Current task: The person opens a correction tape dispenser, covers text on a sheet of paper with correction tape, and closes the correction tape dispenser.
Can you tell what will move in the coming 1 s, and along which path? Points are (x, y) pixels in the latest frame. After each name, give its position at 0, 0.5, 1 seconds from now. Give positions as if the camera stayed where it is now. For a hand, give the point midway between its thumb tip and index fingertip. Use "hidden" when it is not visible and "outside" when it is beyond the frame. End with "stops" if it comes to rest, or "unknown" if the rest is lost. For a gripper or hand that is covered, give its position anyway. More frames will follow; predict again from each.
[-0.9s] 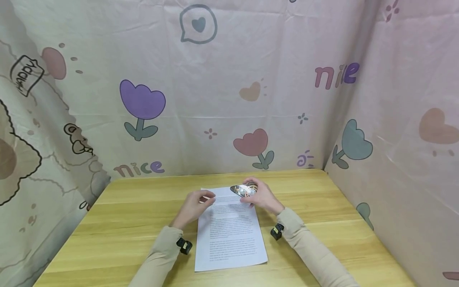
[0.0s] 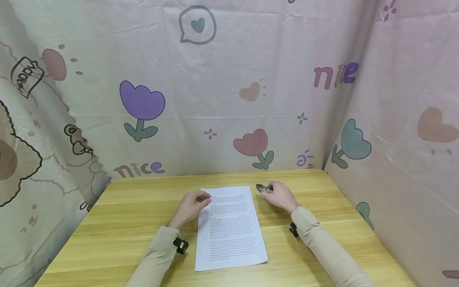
correction tape dispenser: (265, 189) (279, 191) hidden
right hand: (260, 193) (277, 197) unknown

